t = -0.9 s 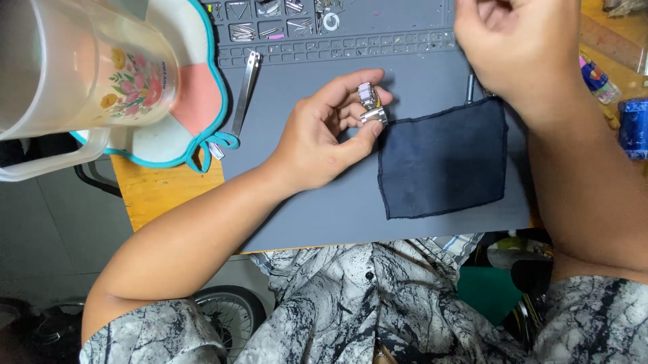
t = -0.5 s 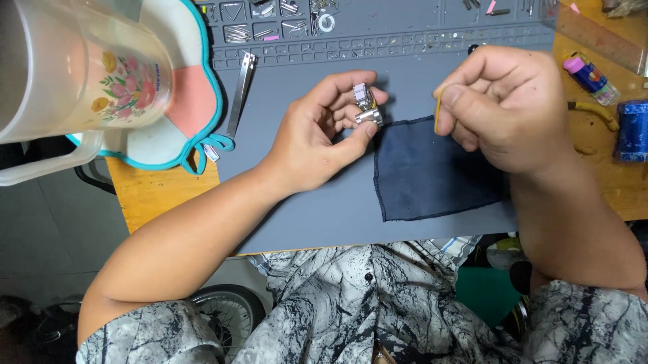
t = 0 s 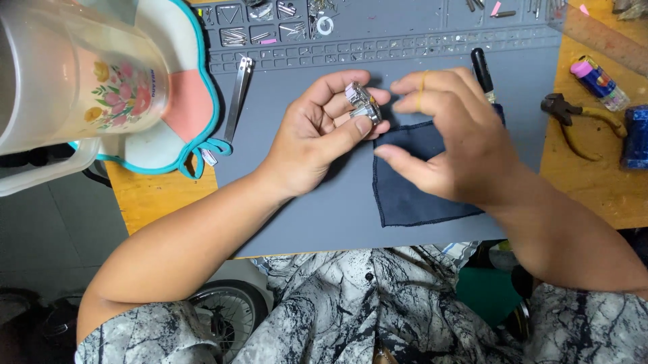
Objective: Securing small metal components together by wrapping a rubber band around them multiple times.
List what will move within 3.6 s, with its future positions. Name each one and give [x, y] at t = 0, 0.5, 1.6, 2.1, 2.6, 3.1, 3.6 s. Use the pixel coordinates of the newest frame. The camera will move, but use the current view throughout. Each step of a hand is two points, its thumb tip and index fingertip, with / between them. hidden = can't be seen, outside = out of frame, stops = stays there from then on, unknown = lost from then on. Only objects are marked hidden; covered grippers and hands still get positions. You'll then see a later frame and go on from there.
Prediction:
silver metal watch band pieces: [362, 104] [373, 115] [373, 122] [377, 129] [379, 133] [377, 140] [388, 150]
yellow rubber band: [420, 93] [400, 108] [391, 126] [391, 129] [390, 128] [390, 131] [398, 130]
left hand: [365, 124]/[369, 81] [375, 137]/[376, 96] [376, 136]/[388, 108] [377, 144]/[391, 119] [378, 149]/[391, 123] [380, 157]/[392, 132] [379, 158]/[383, 142]
right hand: [377, 145]/[401, 105] [376, 129]/[382, 111] [377, 178]/[384, 155] [381, 173]/[395, 163] [381, 174]/[399, 166] [381, 168]/[404, 173] [384, 172]/[408, 169]

